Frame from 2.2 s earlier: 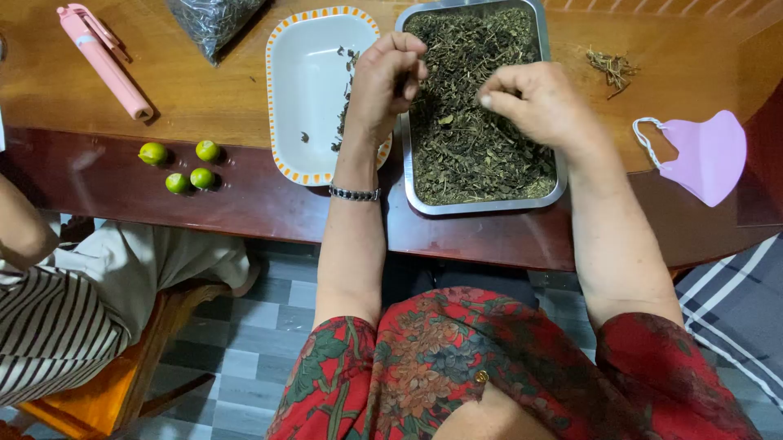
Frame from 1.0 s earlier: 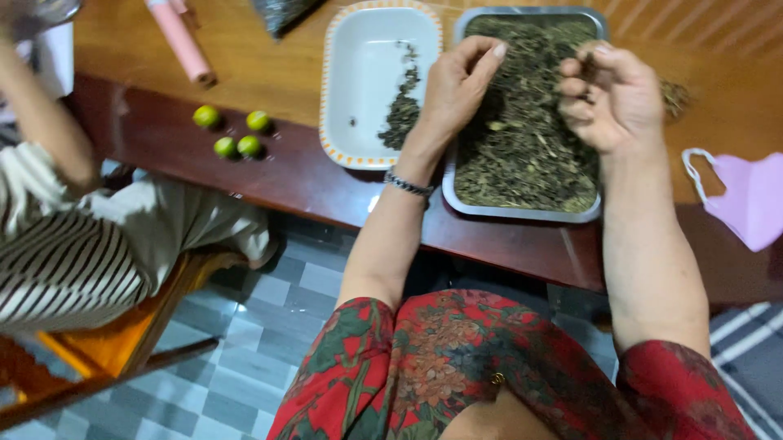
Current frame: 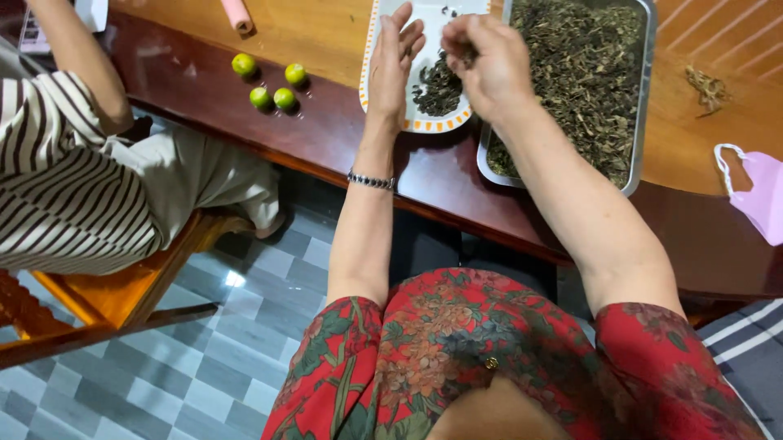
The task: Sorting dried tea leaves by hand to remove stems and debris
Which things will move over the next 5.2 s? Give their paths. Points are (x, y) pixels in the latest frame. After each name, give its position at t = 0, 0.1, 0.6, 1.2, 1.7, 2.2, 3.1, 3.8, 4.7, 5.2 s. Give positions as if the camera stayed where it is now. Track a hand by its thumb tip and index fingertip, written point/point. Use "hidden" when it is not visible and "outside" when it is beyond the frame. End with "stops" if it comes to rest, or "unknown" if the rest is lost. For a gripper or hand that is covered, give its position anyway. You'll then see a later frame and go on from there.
left hand: (385, 22)/(408, 6) (385, 27)/(405, 6) (434, 137)/(427, 117) (494, 55)/(489, 54) (540, 27)/(543, 30) (532, 36)/(547, 35) (571, 44)/outside (559, 24)/outside outside (562, 42)/(577, 1)
right hand: (467, 20)/(454, 25) (467, 7)/(440, 24) (630, 14)/outside (635, 68)/(653, 30) (630, 75)/(645, 38) (634, 70)/(646, 34) (648, 45)/(653, 44) (600, 83)/(607, 84) (608, 46)/(612, 39) (637, 23)/(625, 27)

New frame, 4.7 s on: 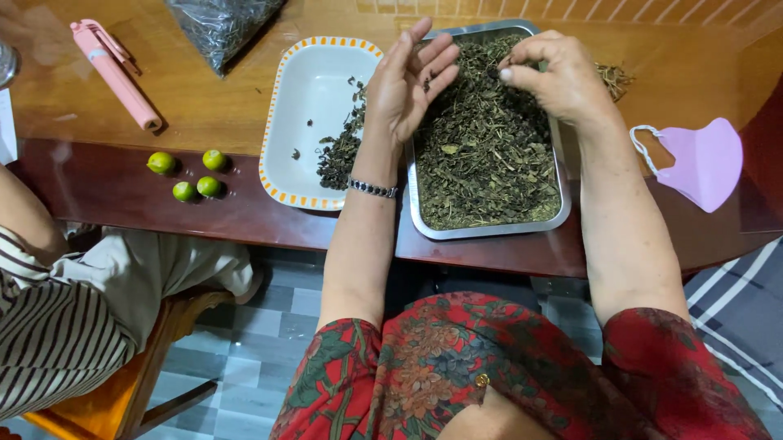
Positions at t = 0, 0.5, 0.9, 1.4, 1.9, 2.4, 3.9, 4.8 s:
left hand: (407, 35)/(429, 22) (458, 80)/(459, 41) (448, 70)/(445, 33) (445, 70)/(441, 30) (444, 66)/(439, 29) (439, 60)/(436, 27) (461, 108)/(446, 102) (449, 59)/(450, 78)
right hand: (500, 76)/(501, 69) (516, 54)/(507, 59) (507, 62)/(515, 51) (501, 62)/(513, 49) (524, 46)/(519, 22) (483, 76)/(494, 77) (489, 88)/(483, 83) (439, 181)/(445, 172)

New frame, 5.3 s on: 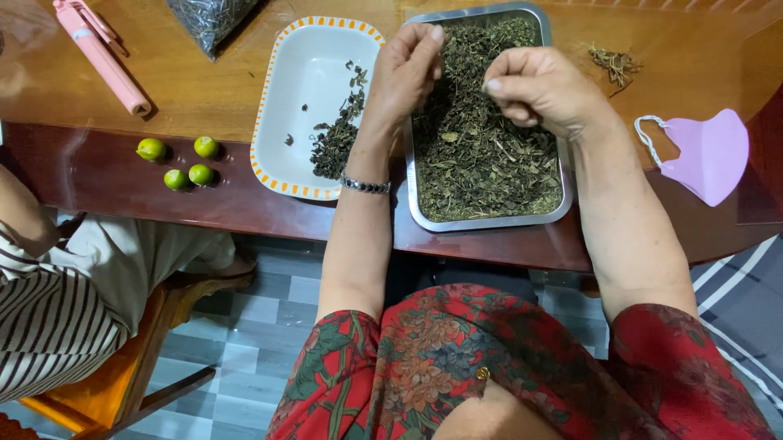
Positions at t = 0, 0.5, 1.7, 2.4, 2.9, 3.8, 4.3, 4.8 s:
left hand: (440, 30)/(440, 49) (409, 32)/(420, 30) (425, 26)/(436, 22) (449, 62)/(455, 61) (419, 70)/(419, 67) (435, 91)/(429, 86) (438, 83)/(424, 92) (427, 34)/(437, 46)
right hand: (485, 88)/(490, 88) (525, 49)/(515, 40) (515, 66)/(515, 67) (462, 106)/(466, 95) (508, 24)/(513, 35) (462, 98)/(455, 85) (502, 73)/(480, 70) (518, 56)/(510, 41)

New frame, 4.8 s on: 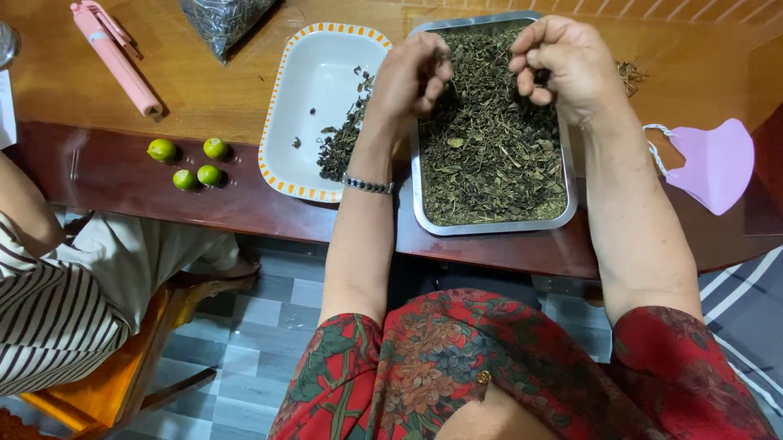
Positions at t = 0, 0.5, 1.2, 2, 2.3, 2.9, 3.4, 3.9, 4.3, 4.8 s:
left hand: (438, 41)/(447, 52) (454, 56)/(455, 57) (468, 83)/(455, 63) (474, 89)/(480, 90) (456, 70)/(456, 80) (420, 87)/(419, 79) (440, 105)/(436, 103) (460, 89)/(452, 91) (466, 91)/(457, 94) (438, 32)/(439, 52)
right hand: (527, 64)/(519, 49) (531, 102)/(536, 106) (538, 116)/(542, 86) (502, 98)/(496, 91) (508, 84)/(511, 78) (464, 116)/(456, 95) (513, 76)/(516, 70) (516, 96)/(521, 97) (498, 97)/(503, 97) (540, 93)/(546, 91)

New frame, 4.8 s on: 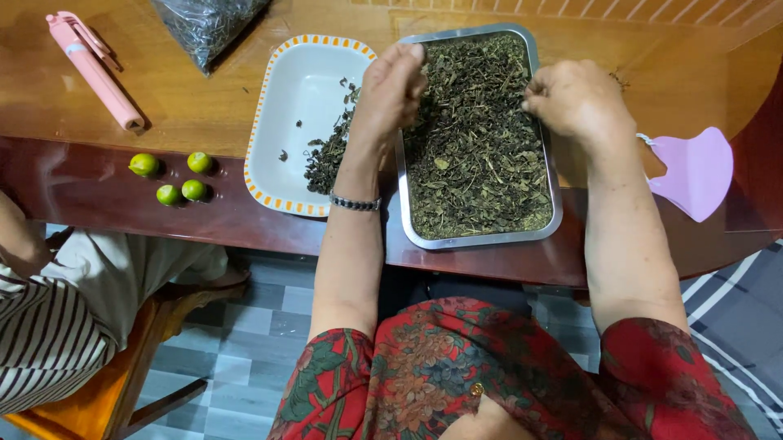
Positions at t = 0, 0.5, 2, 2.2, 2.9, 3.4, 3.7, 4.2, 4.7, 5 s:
left hand: (422, 48)/(423, 67) (427, 58)/(437, 65) (374, 35)/(415, 29) (371, 35)/(412, 30) (462, 119)/(463, 115) (452, 112)/(451, 104) (461, 116)/(459, 109) (456, 136)/(453, 138) (435, 103)/(434, 96) (434, 112)/(425, 106)
right hand: (525, 104)/(530, 103) (510, 110)/(513, 110) (440, 147)/(414, 132) (458, 128)/(443, 114) (503, 113)/(503, 103) (489, 121)/(488, 107) (503, 83)/(518, 75) (518, 70)/(525, 66) (532, 73)/(531, 58) (505, 77)/(504, 75)

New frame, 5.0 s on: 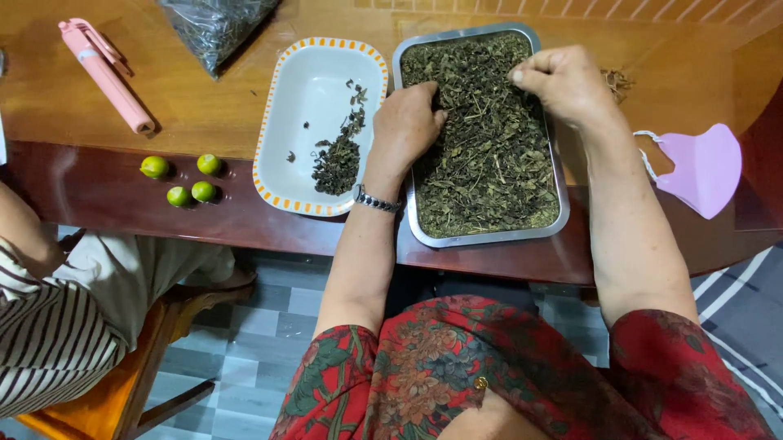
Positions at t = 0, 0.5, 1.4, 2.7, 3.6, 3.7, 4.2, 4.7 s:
left hand: (439, 113)/(430, 106) (465, 126)/(468, 118) (459, 106)/(461, 96) (464, 169)/(466, 165) (446, 115)/(434, 88) (454, 106)/(449, 94) (453, 125)/(437, 111) (478, 109)/(479, 96)
right hand: (510, 76)/(509, 75) (493, 111)/(490, 119) (483, 108)/(477, 90) (504, 171)/(489, 168) (519, 114)/(513, 73) (512, 107)/(511, 98) (505, 127)/(502, 94) (515, 113)/(504, 99)

